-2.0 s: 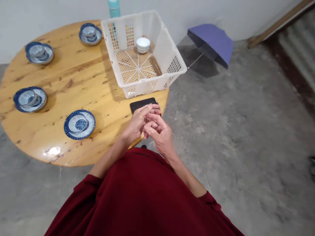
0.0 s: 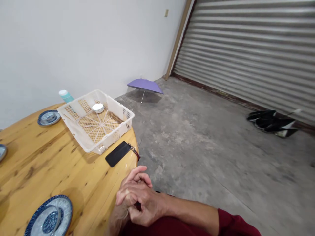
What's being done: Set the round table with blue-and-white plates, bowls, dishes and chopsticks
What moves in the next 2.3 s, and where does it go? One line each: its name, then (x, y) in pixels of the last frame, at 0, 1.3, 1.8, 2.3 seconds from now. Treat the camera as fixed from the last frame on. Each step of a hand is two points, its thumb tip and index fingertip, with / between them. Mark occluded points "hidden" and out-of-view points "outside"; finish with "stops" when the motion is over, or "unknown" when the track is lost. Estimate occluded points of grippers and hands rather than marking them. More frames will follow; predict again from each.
left hand: (136, 195)/(144, 169) (129, 190)/(144, 176) unknown
right hand: (130, 209)/(122, 211) (131, 210)/(119, 205) (130, 212)/(122, 206) (129, 215)/(120, 208)

